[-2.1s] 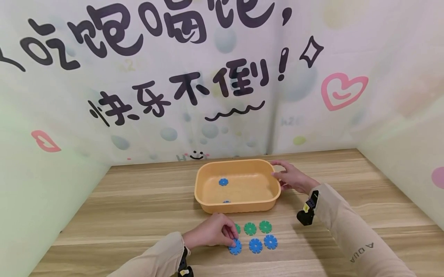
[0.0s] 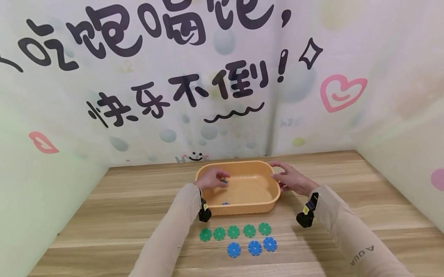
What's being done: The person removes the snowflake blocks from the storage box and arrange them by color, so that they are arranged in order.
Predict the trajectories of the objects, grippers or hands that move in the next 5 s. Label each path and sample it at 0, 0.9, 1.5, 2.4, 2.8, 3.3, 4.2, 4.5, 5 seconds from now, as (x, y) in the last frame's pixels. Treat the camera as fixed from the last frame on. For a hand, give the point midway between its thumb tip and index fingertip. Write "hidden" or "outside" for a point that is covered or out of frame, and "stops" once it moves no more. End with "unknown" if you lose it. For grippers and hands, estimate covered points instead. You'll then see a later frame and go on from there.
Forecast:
blue snowflake block: (223, 183) (226, 188) (227, 190) (227, 197) (228, 217) (222, 236) (219, 245) (219, 247) (219, 250)
left hand: (228, 181) (226, 189) (226, 189) (226, 194) (227, 214) (224, 233) (219, 241) (219, 243) (219, 246)

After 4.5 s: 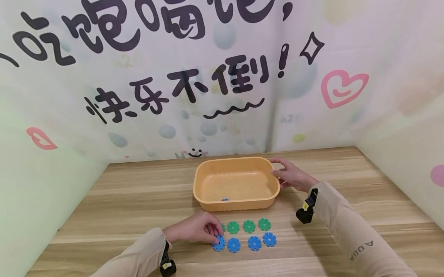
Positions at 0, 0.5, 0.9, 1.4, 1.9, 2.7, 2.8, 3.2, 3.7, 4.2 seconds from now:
left hand: (219, 240) (219, 242) (221, 236) (225, 211) (230, 199) (255, 193) (255, 194) (265, 199) (258, 202) (243, 201)

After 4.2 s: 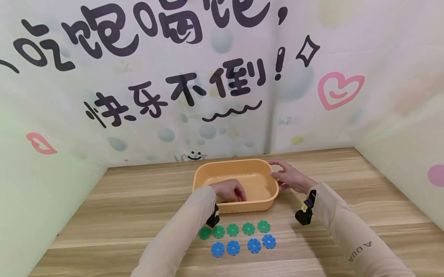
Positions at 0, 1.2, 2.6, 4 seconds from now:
blue snowflake block: hidden (223, 201) (214, 211) (201, 249)
left hand: (242, 203) (220, 203) (213, 207) (202, 244)

